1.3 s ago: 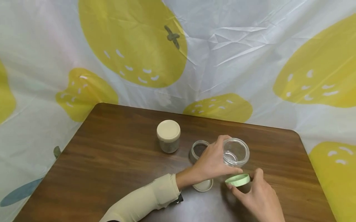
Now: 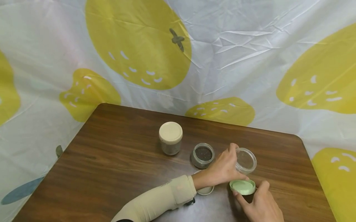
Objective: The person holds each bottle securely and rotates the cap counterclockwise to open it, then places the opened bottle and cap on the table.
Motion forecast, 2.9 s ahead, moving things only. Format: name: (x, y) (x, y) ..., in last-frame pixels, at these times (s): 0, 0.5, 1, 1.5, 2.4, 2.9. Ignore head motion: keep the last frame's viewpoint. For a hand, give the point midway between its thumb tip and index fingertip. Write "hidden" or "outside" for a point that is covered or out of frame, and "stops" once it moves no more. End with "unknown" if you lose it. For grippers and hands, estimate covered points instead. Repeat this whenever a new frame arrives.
light green lid: (243, 187) (241, 188) (240, 190) (238, 191) (235, 188) (235, 188)
left hand: (242, 162) (241, 158) (240, 157) (241, 158) (234, 141) (194, 125)
right hand: (243, 185) (242, 188) (241, 189) (240, 188) (239, 168) (222, 161)

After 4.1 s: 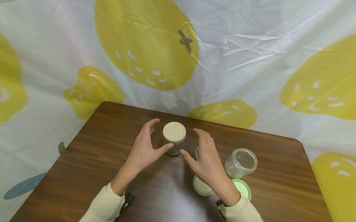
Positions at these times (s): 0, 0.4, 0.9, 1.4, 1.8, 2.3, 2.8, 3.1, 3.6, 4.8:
narrower clear jar: (175, 144) (175, 144) (172, 145) (172, 145) (176, 149) (180, 154) (187, 163) (190, 163) (191, 165) (193, 172)
beige lid: (174, 132) (174, 132) (173, 133) (173, 134) (181, 138) (185, 146) (197, 162) (200, 163) (202, 165) (207, 174)
left hand: (168, 131) (169, 136) (173, 137) (175, 138) (180, 139) (188, 144) (197, 156) (198, 157) (200, 160) (205, 171)
right hand: (190, 138) (182, 135) (176, 132) (178, 133) (181, 132) (184, 140) (197, 154) (201, 155) (201, 155) (203, 167)

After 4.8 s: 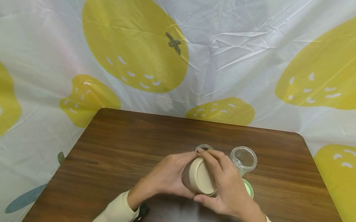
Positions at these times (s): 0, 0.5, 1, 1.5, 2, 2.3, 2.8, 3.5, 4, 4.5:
narrower clear jar: (190, 175) (193, 168) (194, 167) (192, 166) (191, 169) (191, 169) (192, 170) (192, 170) stops
beige lid: (202, 176) (205, 166) (206, 165) (204, 166) (202, 170) (203, 170) (206, 169) (204, 170) (203, 169) (207, 170)
left hand: (203, 173) (200, 163) (200, 162) (200, 161) (199, 165) (199, 165) (200, 165) (199, 166) (198, 165) (196, 165)
right hand: (198, 169) (208, 158) (206, 163) (202, 161) (200, 165) (200, 166) (210, 163) (208, 170) (203, 165) (207, 168)

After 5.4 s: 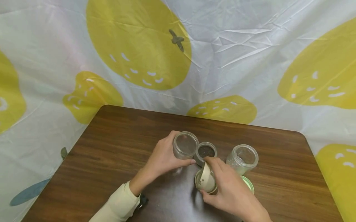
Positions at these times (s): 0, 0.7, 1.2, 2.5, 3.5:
beige lid: (207, 178) (187, 180) (183, 177) (177, 176) (175, 178)
left hand: (191, 147) (188, 139) (188, 138) (188, 139) (186, 140)
right hand: (203, 171) (190, 179) (186, 176) (179, 171) (177, 174)

